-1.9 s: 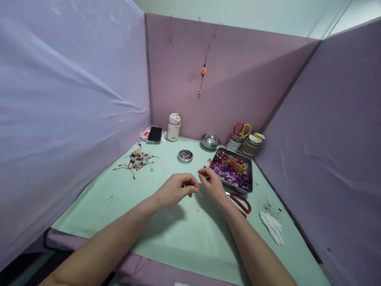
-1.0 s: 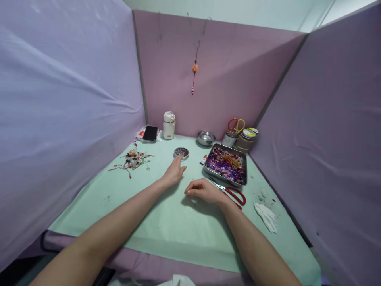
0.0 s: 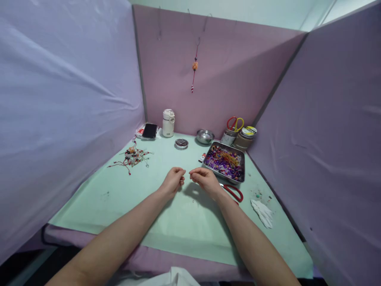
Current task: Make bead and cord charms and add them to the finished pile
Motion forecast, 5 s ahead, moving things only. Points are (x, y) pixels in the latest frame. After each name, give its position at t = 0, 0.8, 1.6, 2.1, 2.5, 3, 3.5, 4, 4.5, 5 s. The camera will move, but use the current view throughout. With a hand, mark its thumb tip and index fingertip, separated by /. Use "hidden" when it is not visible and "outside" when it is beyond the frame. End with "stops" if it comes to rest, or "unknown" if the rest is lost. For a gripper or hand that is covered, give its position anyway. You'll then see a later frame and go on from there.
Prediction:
red-handled scissors: (230, 191) (230, 191) (230, 191) (230, 191) (230, 191) (230, 191) (230, 191) (226, 192) (219, 192) (204, 182)
length of clear beading cord: (188, 173) (188, 173) (189, 175) (190, 174) (189, 175) (192, 177) (191, 174) (182, 167) (180, 165) (178, 164)
left hand: (186, 170)/(184, 171) (184, 168)/(185, 167) (189, 173)/(189, 172) (189, 170)/(187, 172) (196, 177)/(192, 180) (192, 176)/(190, 178) (191, 173)/(189, 175) (182, 166)/(181, 167) (179, 164)/(179, 166) (178, 163)/(177, 164)
right hand: (192, 174)/(190, 174) (189, 173)/(191, 176) (189, 177)/(192, 183) (191, 170)/(192, 178) (189, 172)/(189, 174) (191, 172)/(193, 174) (197, 172)/(198, 174) (228, 193)/(229, 189) (223, 194)/(221, 186) (202, 182)/(200, 177)

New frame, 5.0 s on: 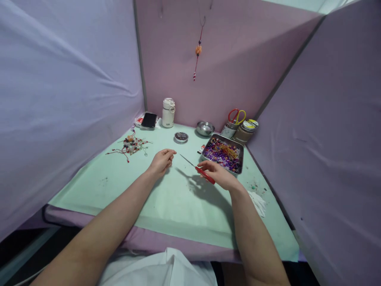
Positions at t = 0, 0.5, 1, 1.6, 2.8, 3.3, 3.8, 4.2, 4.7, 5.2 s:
red-handled scissors: (201, 172) (194, 167) (190, 164) (200, 169) (213, 181) stops
length of clear beading cord: (177, 153) (177, 154) (180, 159) (181, 157) (190, 162) (190, 165) (189, 166) (191, 166) (193, 166) (198, 161)
left hand: (176, 152)/(175, 153) (178, 152)/(177, 155) (179, 157)/(179, 159) (181, 156)/(181, 159) (188, 161)/(189, 163) (190, 163)/(188, 166) (191, 164)/(185, 166) (190, 165)/(190, 163) (196, 167)/(194, 168) (198, 160)/(196, 162)
right hand: (200, 172)/(198, 167) (193, 161)/(187, 163) (187, 161)/(183, 160) (194, 172)/(193, 164) (195, 168)/(194, 162) (194, 166)/(193, 164) (194, 166)/(193, 170) (195, 166)/(195, 171) (194, 167)/(194, 171) (200, 161)/(199, 165)

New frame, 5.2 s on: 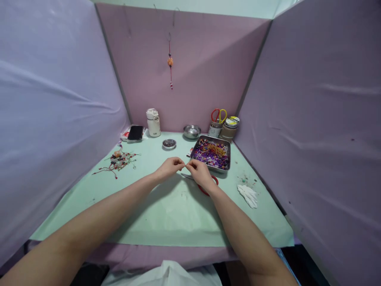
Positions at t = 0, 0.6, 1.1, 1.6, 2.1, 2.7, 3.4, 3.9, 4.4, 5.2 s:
small bead: hidden hidden hidden hidden hidden hidden hidden hidden (202, 156) (189, 158)
right hand: (187, 165)/(187, 169) (193, 161)/(192, 165) (210, 152)/(210, 153) (208, 154)/(207, 155) (200, 157)/(196, 157) (202, 159)/(199, 161) (200, 155)/(198, 157) (203, 150)/(201, 151) (202, 155)/(201, 156) (190, 158)/(190, 158)

